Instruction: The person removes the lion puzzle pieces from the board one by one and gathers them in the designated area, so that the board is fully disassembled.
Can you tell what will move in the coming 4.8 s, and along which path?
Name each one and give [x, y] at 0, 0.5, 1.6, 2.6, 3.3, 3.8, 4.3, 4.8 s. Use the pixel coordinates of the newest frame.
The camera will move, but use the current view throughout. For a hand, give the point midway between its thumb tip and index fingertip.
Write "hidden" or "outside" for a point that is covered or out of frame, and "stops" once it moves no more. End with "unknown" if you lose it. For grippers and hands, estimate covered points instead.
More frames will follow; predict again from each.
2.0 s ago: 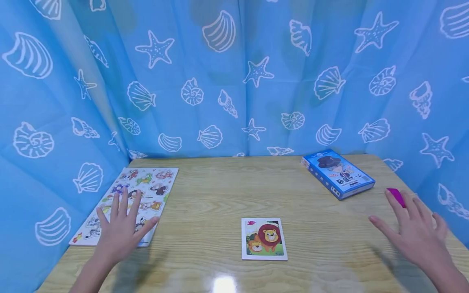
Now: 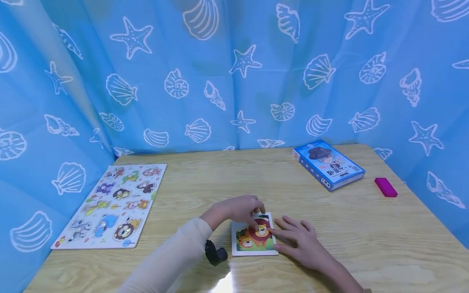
puzzle piece with dark leaf and lion mane: [263, 220] [263, 219] [263, 220] [262, 218] [262, 218] [263, 218] [262, 218] [251, 211]
left hand: [264, 218] [267, 220] [268, 219] [267, 217] [267, 217] [268, 214] [264, 214] [256, 204]

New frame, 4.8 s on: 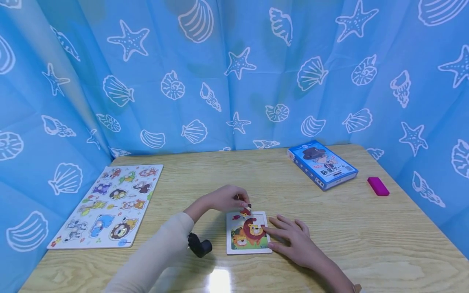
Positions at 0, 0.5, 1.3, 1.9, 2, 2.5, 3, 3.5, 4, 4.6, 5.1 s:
puzzle piece with dark leaf and lion mane: [246, 210] [220, 209] [209, 219] stops
left hand: [251, 203] [226, 200] [214, 211] [214, 211] [214, 211] [214, 211] [215, 204] [240, 208] [249, 217] stops

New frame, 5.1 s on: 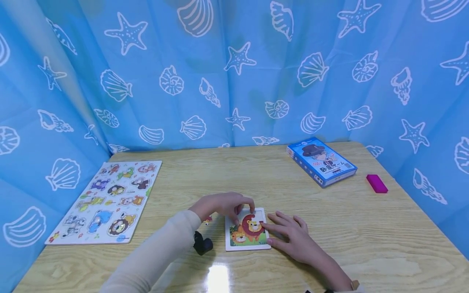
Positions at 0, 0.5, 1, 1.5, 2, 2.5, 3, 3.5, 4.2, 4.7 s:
white puzzle piece with red-brown lion mane: [245, 216] [245, 215] [246, 215] [246, 214] [246, 214] [241, 210] [211, 207] [191, 217] stops
left hand: [250, 216] [250, 215] [250, 214] [250, 214] [251, 208] [243, 201] [215, 198] [196, 207] stops

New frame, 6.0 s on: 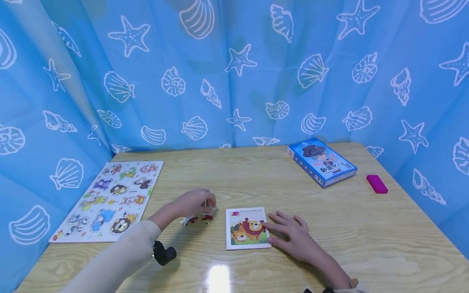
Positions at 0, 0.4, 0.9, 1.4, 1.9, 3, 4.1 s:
white puzzle piece with pink bird: [235, 214] [235, 214] [236, 214] [236, 214] [236, 214] [236, 213] [208, 208]
left hand: [218, 207] [238, 212] [241, 218] [242, 218] [242, 218] [242, 216] [215, 200]

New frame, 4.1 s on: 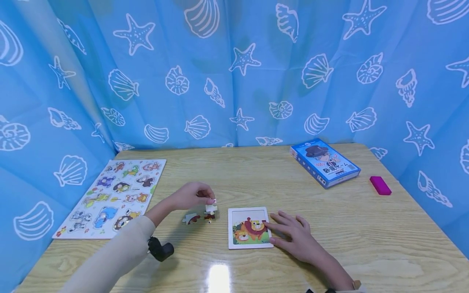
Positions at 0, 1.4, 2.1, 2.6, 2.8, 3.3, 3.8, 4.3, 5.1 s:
white puzzle piece with pink bird: [211, 208] [171, 220] stops
left hand: [218, 199] [181, 211] [183, 206] [216, 204] [233, 215] [241, 224] stops

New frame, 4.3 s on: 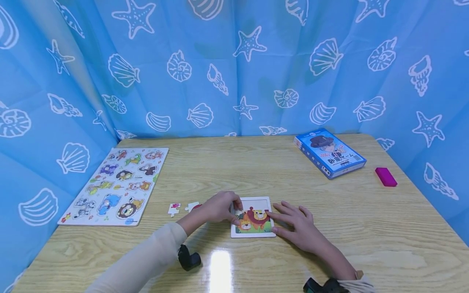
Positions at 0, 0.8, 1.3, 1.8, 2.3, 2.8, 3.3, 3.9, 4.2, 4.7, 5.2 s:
puzzle piece with orange cub's head: [242, 216] [242, 216] [241, 216] [242, 216] [243, 216] [243, 217] [243, 216] [197, 211] [177, 221] [168, 223] [167, 224]
left hand: [244, 214] [244, 214] [244, 214] [245, 214] [244, 216] [243, 217] [240, 215] [202, 211] [183, 218] [173, 220] [171, 222]

